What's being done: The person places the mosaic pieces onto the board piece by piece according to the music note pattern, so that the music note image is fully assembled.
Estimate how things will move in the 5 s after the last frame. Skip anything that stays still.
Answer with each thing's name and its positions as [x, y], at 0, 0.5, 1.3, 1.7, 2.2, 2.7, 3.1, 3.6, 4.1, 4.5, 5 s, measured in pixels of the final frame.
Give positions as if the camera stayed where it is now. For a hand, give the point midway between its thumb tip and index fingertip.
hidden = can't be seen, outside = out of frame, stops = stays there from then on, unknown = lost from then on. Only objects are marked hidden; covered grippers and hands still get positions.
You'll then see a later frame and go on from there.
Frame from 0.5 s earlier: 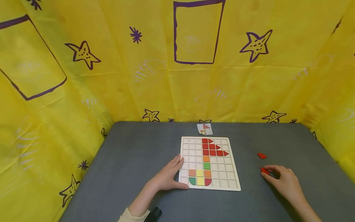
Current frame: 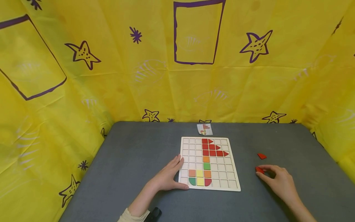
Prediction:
red quarter-circle mosaic piece: [260, 170] [230, 167] [200, 166] stops
red quarter-circle mosaic piece: [262, 156] [262, 156] [262, 156] [262, 156] [262, 156] [261, 156] [261, 156] [259, 154] [257, 154] [242, 156] [214, 163]
right hand: [257, 171] [227, 169] [197, 168] [198, 168] [213, 164] [252, 159] [262, 160] [261, 156] [259, 157] [243, 158] [214, 166]

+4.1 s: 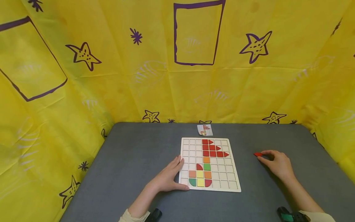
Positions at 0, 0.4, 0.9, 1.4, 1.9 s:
red quarter-circle mosaic piece: [257, 154] [242, 156] [215, 163] [196, 166] hidden
right hand: [260, 157] [243, 158] [215, 166] [195, 169] unknown

